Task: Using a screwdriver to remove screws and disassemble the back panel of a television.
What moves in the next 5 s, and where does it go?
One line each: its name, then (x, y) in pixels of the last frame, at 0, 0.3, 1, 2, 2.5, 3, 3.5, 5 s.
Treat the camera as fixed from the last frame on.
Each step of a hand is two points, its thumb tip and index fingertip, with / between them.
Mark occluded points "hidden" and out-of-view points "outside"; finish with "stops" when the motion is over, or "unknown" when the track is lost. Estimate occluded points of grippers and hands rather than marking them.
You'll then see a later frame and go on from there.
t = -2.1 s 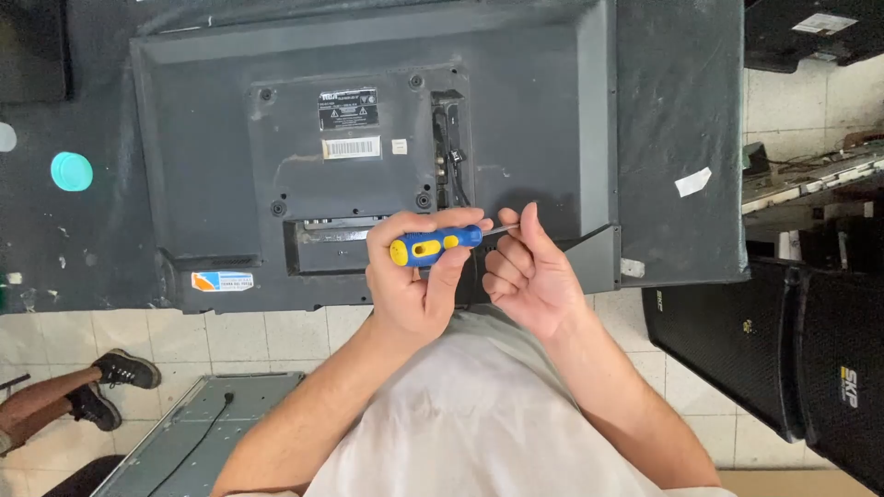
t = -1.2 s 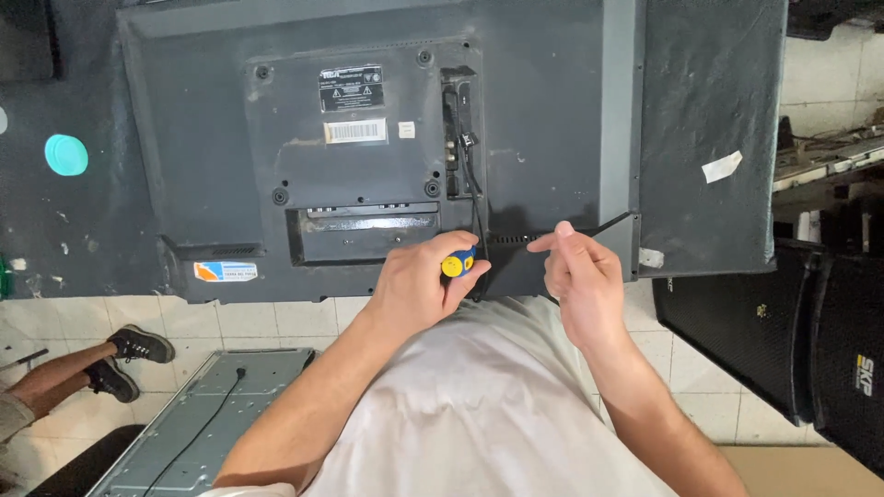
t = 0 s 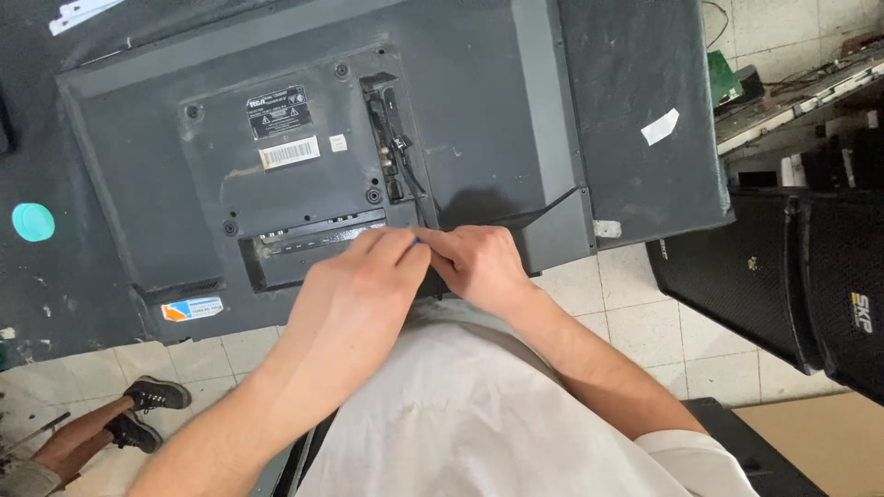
blue and yellow screwdriver: (416, 244) (422, 250) (428, 262) (419, 252) (408, 268) (433, 253) (440, 225) (609, 180)
left hand: (424, 276)/(410, 271) (421, 265)/(393, 276) (436, 295)/(406, 236) (438, 265)/(396, 230) (401, 287)/(413, 244) (426, 264)/(415, 232) (439, 225)/(424, 193) (623, 192)/(614, 167)
right hand: (432, 245)/(422, 241) (434, 247)/(423, 237) (443, 252)/(428, 250) (441, 239)/(447, 255) (513, 202)/(513, 188) (524, 197)/(508, 170) (514, 213)/(511, 198) (631, 237)/(653, 221)

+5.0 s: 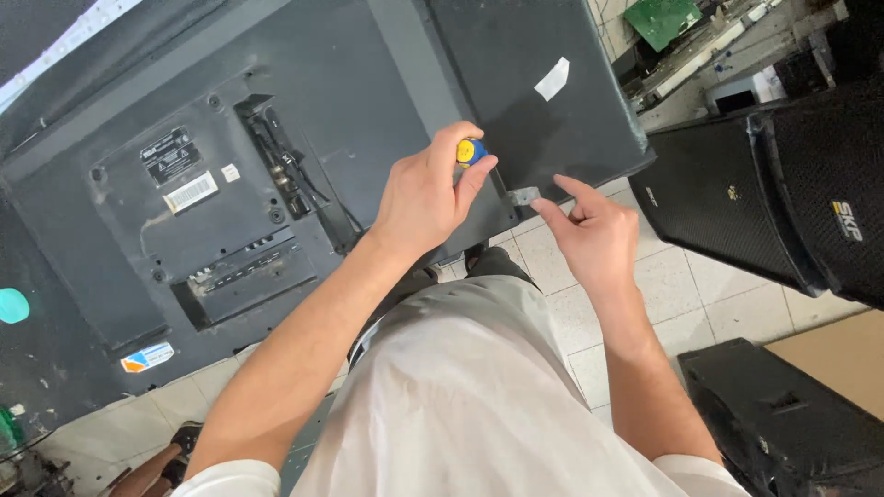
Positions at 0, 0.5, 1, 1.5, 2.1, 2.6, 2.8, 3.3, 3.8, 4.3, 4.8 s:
blue and yellow screwdriver: (472, 153) (471, 157) (475, 161) (470, 164) (505, 141) hidden hidden hidden hidden hidden hidden
left hand: (489, 163)/(475, 139) (487, 167)/(472, 137) (488, 171)/(474, 143) (483, 174)/(469, 146) (495, 151)/(469, 158) (468, 166)/(487, 175) (459, 180)/(474, 202) (476, 164)/(503, 152) (472, 157)/(490, 176) (455, 161)/(481, 189) (458, 156)/(481, 176)
right hand: (544, 201)/(562, 180) (509, 185)/(516, 167) (503, 180)/(512, 180) (502, 180)/(510, 178) (513, 167)/(538, 176) (531, 177)/(546, 176) (526, 178)/(542, 173) (530, 181)/(550, 174) (524, 169)/(549, 166) (531, 173)/(548, 166) (536, 169)/(554, 164)

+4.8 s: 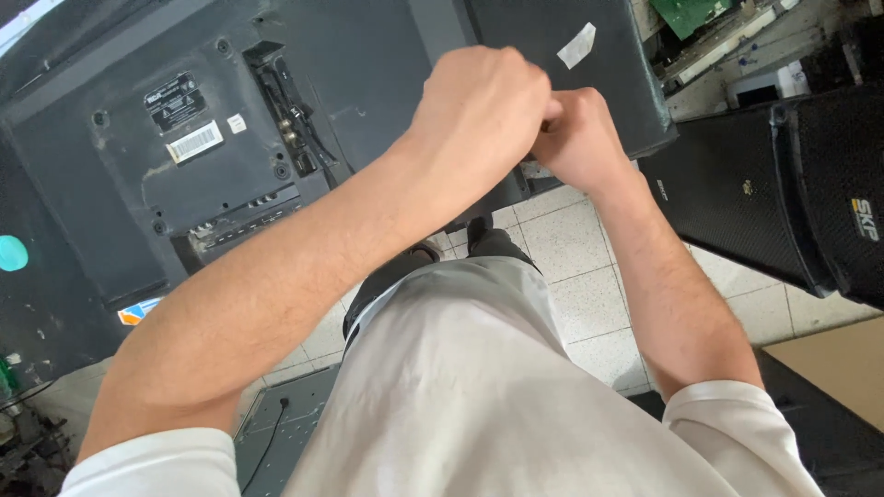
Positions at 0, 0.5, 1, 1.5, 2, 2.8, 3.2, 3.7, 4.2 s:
blue and yellow screwdriver: hidden hidden (410, 166) (356, 191) (445, 149) (516, 171) (533, 225) (521, 230) (522, 211)
handful of small black screws: hidden hidden (595, 236) (638, 144) hidden hidden hidden hidden hidden
left hand: (476, 115)/(499, 137) (479, 136)/(503, 160) (395, 166)/(390, 138) (307, 119)/(341, 153) (391, 95)/(411, 117) (522, 172)/(488, 177) (559, 230)/(535, 233) (539, 221)/(518, 219) (542, 202)/(517, 197)
right hand: (555, 137)/(575, 130) (549, 141)/(568, 137) (598, 225)/(609, 200) (668, 104)/(633, 103) (604, 41)/(575, 53) (566, 79)/(545, 112) (543, 119)/(523, 138) (648, 117)/(599, 143) (613, 138)/(579, 156)

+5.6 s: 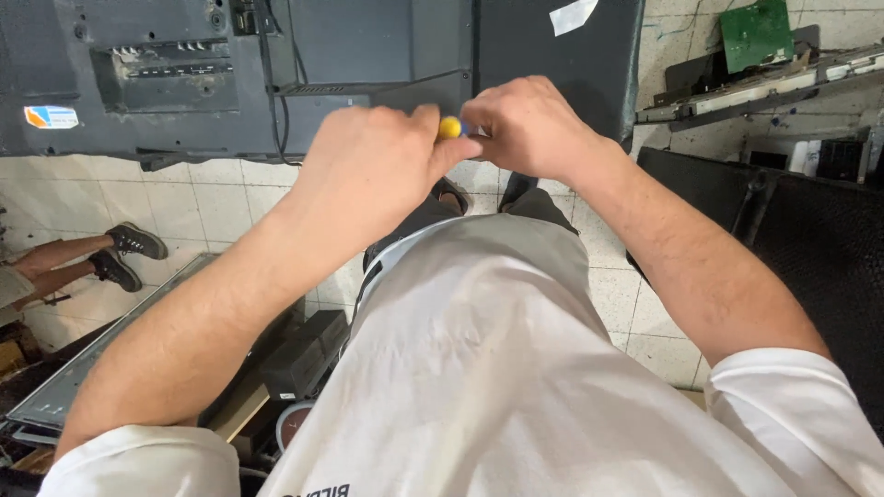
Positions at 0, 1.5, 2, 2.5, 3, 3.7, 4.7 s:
blue and yellow screwdriver: (457, 128) hidden (472, 140) (469, 144) (234, 169) (89, 219) (227, 213)
left hand: (471, 150)/(409, 153) (446, 160)/(458, 139) (449, 171)/(443, 149) (441, 179)/(457, 176) (208, 187)/(182, 153) (52, 215)/(105, 205) (245, 217)/(236, 197)
right hand: (482, 135)/(497, 136) (467, 142)/(473, 148) (464, 149)/(470, 146) (471, 150)/(471, 143) (551, 114)/(540, 84) (321, 196)/(282, 209) (374, 210)/(332, 225)

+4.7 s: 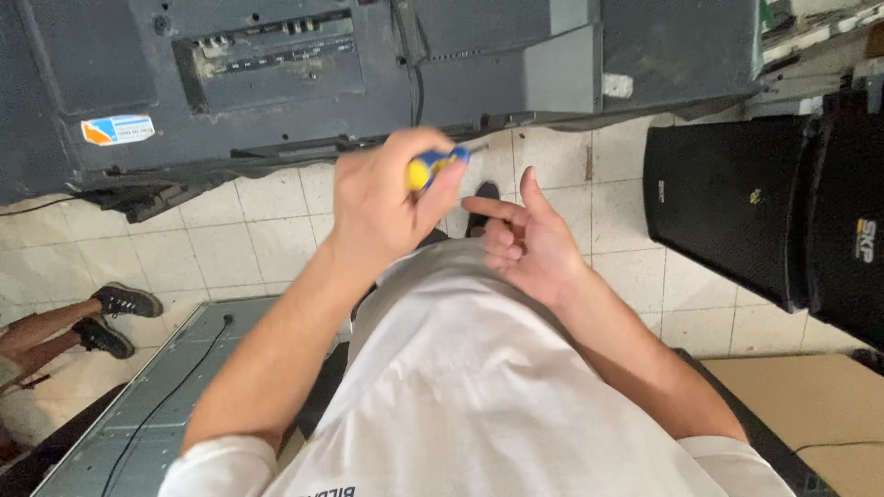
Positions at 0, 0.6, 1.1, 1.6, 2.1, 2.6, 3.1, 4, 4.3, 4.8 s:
blue and yellow screwdriver: (438, 166) (484, 121) (493, 137) hidden hidden hidden hidden hidden hidden hidden
left hand: (465, 164)/(446, 146) (514, 119)/(484, 109) (508, 149)/(487, 128) (511, 116)/(485, 122) (445, 146)/(460, 143) (525, 134)/(474, 110) (446, 121)/(461, 152) (463, 110)/(485, 97) (459, 121)/(469, 143) (488, 111)/(479, 86)
right hand: (532, 169)/(465, 201) (558, 216)/(543, 196) (525, 146)/(493, 114) (499, 129)/(534, 128) (488, 127)/(523, 125) (497, 124)/(540, 120) (500, 122)/(538, 125) (498, 114)/(547, 124) (502, 122)/(539, 129) (498, 111)/(541, 130)

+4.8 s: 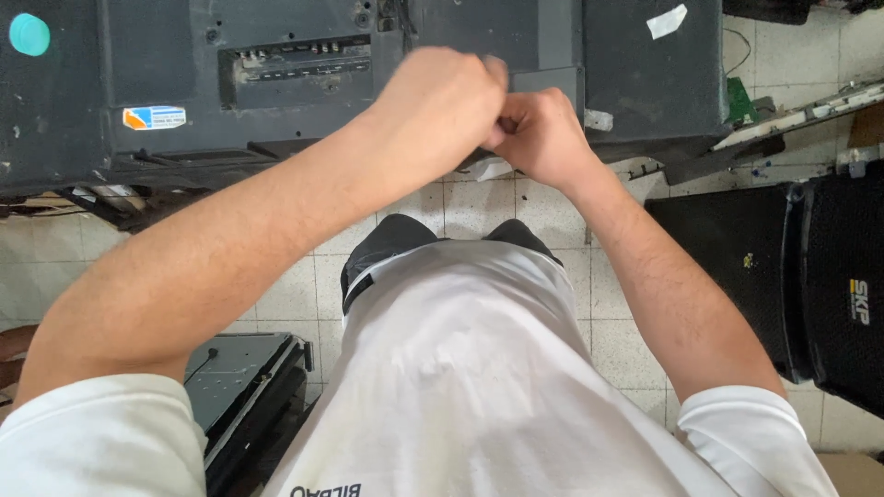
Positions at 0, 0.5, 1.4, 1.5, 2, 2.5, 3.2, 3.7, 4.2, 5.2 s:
blue and yellow screwdriver: hidden hidden hidden hidden (270, 167) (25, 88) (117, 85) (153, 84) (202, 103) (288, 52)
left hand: (480, 122)/(472, 97) (449, 123)/(461, 133) (482, 115)/(479, 138) (453, 132)/(459, 144) (274, 176)/(272, 132) outside/(34, 77) (102, 91)/(106, 72) (121, 85)/(139, 77) (199, 121)/(203, 95) (264, 51)/(274, 41)
right hand: (490, 126)/(525, 141) (493, 138)/(522, 139) (518, 131)/(518, 120) (612, 129)/(613, 141) (539, 234)/(541, 216) (283, 146)/(265, 148) (279, 99)/(259, 113) (305, 102)/(284, 118) (348, 105)/(299, 128) (341, 84)/(338, 91)

